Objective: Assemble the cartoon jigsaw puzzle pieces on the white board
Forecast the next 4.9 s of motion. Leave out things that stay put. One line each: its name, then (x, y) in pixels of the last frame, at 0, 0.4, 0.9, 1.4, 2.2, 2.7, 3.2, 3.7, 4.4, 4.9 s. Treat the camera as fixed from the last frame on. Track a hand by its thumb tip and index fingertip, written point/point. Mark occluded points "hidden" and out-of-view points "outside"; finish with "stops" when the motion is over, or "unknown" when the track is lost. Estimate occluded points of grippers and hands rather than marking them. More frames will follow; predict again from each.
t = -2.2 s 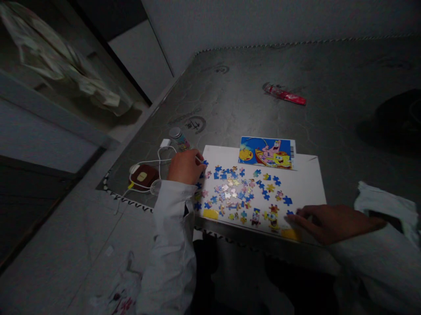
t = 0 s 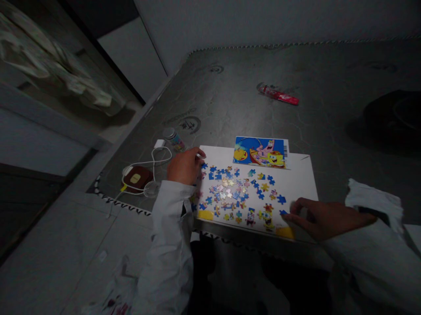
blue jigsaw piece: (282, 199) (282, 199) (282, 199) (275, 193) (277, 193) (278, 193) (279, 194) (286, 199) stops
left hand: (199, 161)/(205, 158) (196, 163)/(201, 159) (203, 172)/(201, 171) (203, 171)/(201, 170) (203, 171)/(202, 169) (202, 171)/(202, 168) (200, 172)/(202, 168) (197, 170)/(202, 169) (197, 162)/(199, 161) (199, 168)/(199, 164)

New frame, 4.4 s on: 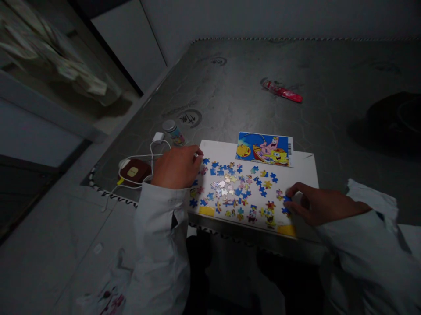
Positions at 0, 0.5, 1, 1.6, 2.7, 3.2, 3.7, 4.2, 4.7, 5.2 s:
left hand: (199, 157)/(201, 156) (201, 163)/(201, 160) (201, 163)/(201, 160) (202, 163)/(202, 160) (200, 169)/(202, 165) (200, 174)/(204, 166) (200, 174)/(202, 169) stops

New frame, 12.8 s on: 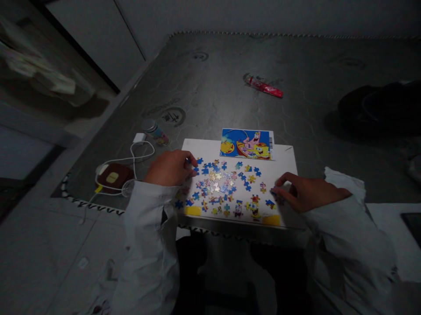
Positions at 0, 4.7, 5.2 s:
right hand: (271, 189)/(277, 188) (310, 188)/(298, 174) (297, 187)/(284, 186)

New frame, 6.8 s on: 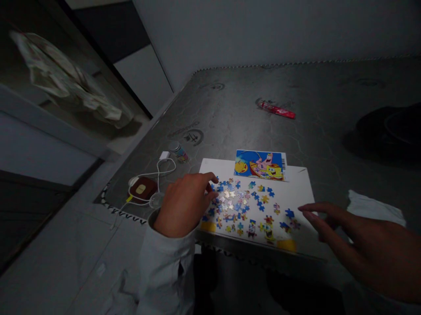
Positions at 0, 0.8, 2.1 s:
left hand: (213, 192)/(215, 184) (215, 194)/(217, 184) (199, 197)/(204, 194)

